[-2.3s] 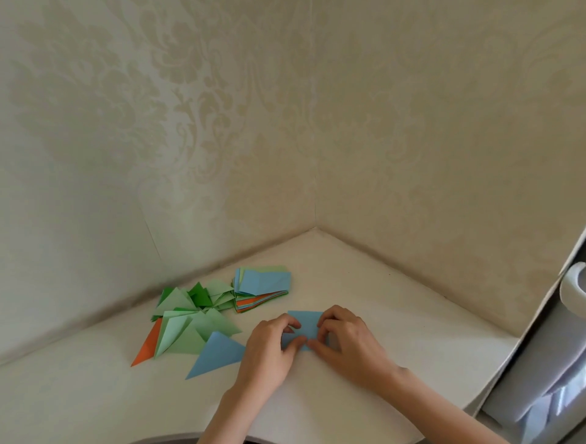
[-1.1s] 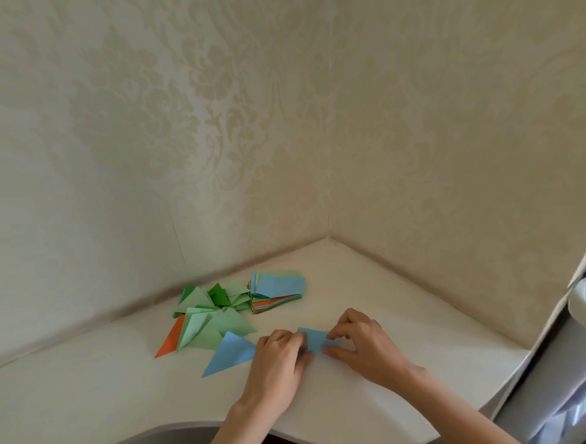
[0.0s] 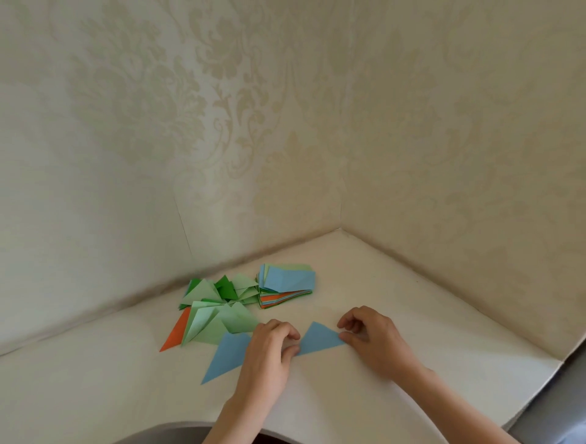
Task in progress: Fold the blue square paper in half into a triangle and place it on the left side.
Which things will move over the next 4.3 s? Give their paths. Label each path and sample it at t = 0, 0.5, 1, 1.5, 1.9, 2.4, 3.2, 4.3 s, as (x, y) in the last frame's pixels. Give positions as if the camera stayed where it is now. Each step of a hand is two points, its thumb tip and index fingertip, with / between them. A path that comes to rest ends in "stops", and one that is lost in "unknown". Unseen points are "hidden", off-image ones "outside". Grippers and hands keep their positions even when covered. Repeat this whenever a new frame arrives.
blue square paper: (316, 340) (322, 338) (258, 357) (242, 344) (232, 348) stops
blue square paper: (289, 280) (289, 280) (289, 280) (284, 275) (292, 301) (334, 329) (333, 330) (329, 338)
left hand: (295, 343)/(298, 336) (312, 332)/(307, 316) (249, 349)/(245, 345) (228, 348)/(232, 333) (284, 331)/(287, 314) (330, 351)/(323, 348) (321, 340)/(322, 332) (320, 343)/(321, 339)
right hand: (343, 336)/(342, 330) (343, 336)/(340, 334) (287, 291)/(293, 279) (284, 285)/(284, 290) (315, 301)/(314, 303) (335, 351)/(335, 348) (336, 350)/(333, 332) (337, 357)/(341, 354)

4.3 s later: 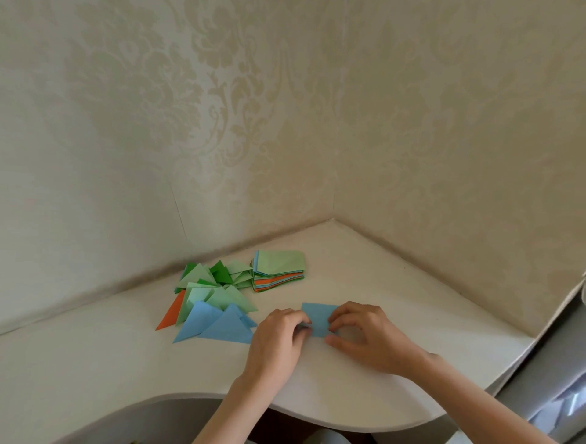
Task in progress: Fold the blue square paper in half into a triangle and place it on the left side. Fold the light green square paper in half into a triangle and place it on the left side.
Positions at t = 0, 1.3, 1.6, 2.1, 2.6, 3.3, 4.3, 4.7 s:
blue square paper: (319, 319) (326, 324) (321, 326) (312, 321) (310, 324) (315, 322) (241, 329) (242, 325)
left hand: (310, 323)/(312, 319) (323, 316)/(313, 315) (332, 330)/(318, 318) (309, 326)/(298, 326) (298, 324)/(294, 318) (311, 316)/(303, 301) (230, 321)/(230, 312) (230, 319)/(231, 306)
right hand: (325, 335)/(330, 333) (352, 329)/(330, 308) (334, 326)/(326, 318) (318, 318)/(328, 322) (322, 325)/(331, 316) (330, 321)/(330, 322) (260, 274)/(272, 266) (272, 268)/(270, 274)

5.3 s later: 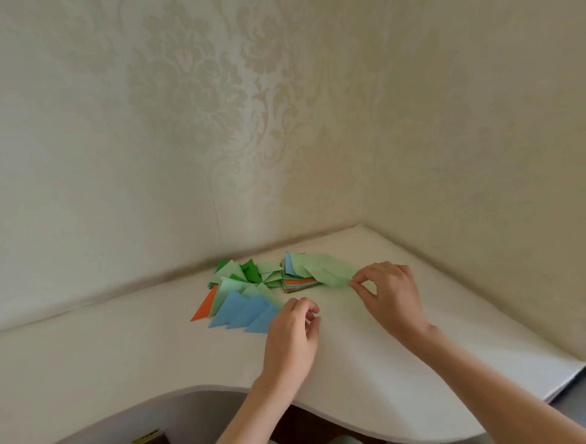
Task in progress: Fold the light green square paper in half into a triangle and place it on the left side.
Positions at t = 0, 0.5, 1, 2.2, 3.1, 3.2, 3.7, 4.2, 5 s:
light green square paper: (336, 273) (363, 311) (361, 312) (356, 321) (357, 320) (357, 320) (366, 333) (351, 330) (350, 329)
left hand: (317, 316)/(319, 310) (356, 332)/(356, 329) (354, 328)/(354, 326) (345, 330)/(348, 330) (334, 326)/(338, 320) (331, 326)/(340, 324) (381, 345)/(351, 328) (335, 332)/(329, 329) (328, 332)/(327, 323)
right hand: (353, 286)/(357, 287) (362, 334)/(366, 336) (357, 332)/(358, 318) (368, 334)/(370, 337) (367, 338)/(362, 305) (369, 341)/(363, 308) (375, 333)/(372, 327) (356, 333)/(366, 332) (372, 337)/(373, 326)

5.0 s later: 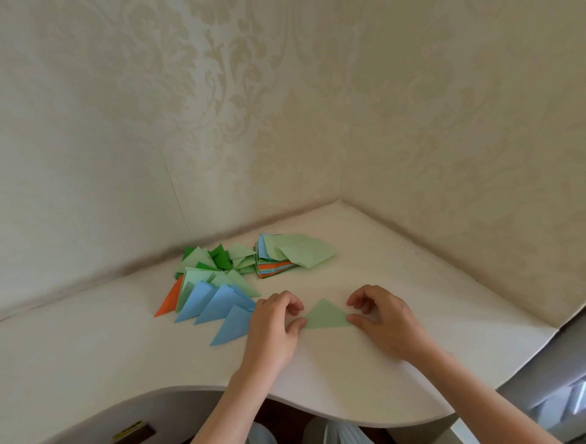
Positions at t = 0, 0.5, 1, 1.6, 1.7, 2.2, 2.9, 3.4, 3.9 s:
light green square paper: (325, 316) (335, 321) (283, 336) (237, 338) stops
light green square paper: (308, 251) (308, 251) (308, 251) (316, 253) (324, 260) (341, 300) (339, 297) (337, 299) (335, 310)
left hand: (305, 316)/(303, 308) (326, 309)/(315, 294) (272, 315)/(270, 303) (235, 323)/(243, 307) (253, 318)/(260, 307) (330, 317)/(331, 310) (332, 317)/(331, 312) (306, 322)/(328, 304) (328, 319)/(330, 320)
right hand: (350, 319)/(351, 307) (349, 317)/(346, 312) (322, 280)/(324, 272) (318, 264)/(320, 262) (329, 271)/(331, 269) (338, 327)/(342, 324) (333, 322)/(339, 312) (334, 316)/(336, 314) (348, 320)/(350, 316)

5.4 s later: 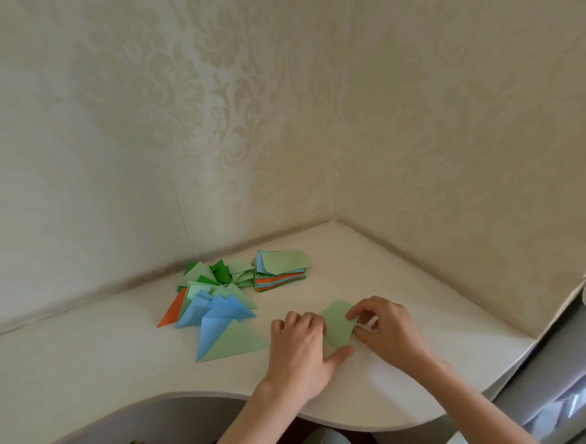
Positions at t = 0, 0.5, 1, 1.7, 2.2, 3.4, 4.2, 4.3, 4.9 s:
light green square paper: (338, 323) (320, 327) (317, 324) (319, 327) (319, 325) (252, 333) (244, 334) stops
light green square paper: (286, 262) (286, 262) (286, 262) (286, 262) (286, 262) (284, 259) (339, 304) (340, 309) (340, 310)
left hand: (354, 345)/(323, 330) (308, 327)/(305, 322) (314, 319)/(303, 319) (296, 326)/(307, 312) (307, 316)/(311, 300) (251, 336)/(249, 322) (321, 326)/(326, 307) (327, 329)/(330, 316) (333, 330)/(328, 330)
right hand: (357, 331)/(347, 321) (330, 325)/(335, 321) (324, 325)/(338, 320) (339, 327)/(337, 326) (330, 319)/(334, 316) (268, 271)/(277, 272) (342, 333)/(345, 330) (337, 336)/(345, 338) (328, 333)/(339, 324)

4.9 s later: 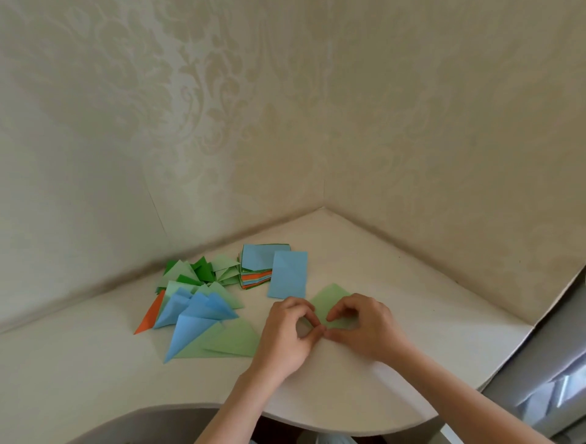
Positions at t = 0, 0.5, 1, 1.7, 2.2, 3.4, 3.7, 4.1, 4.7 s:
light green square paper: (331, 305) (329, 308) (329, 314) (330, 311) (334, 315) (321, 322) (320, 321) (322, 325) (326, 324)
left hand: (325, 327)/(320, 328) (309, 328)/(318, 316) (315, 324)/(320, 320) (335, 320)/(321, 308) (309, 322)/(315, 317) (314, 324)/(301, 325) (317, 326)/(301, 327) (302, 319)/(300, 318) (321, 317)/(308, 303)
right hand: (320, 331)/(331, 321) (332, 339)/(331, 322) (340, 327)/(340, 325) (330, 326)/(344, 330) (346, 334)/(343, 304) (330, 317)/(345, 325) (323, 318)/(345, 322) (343, 324)/(350, 317) (348, 321)/(350, 322)

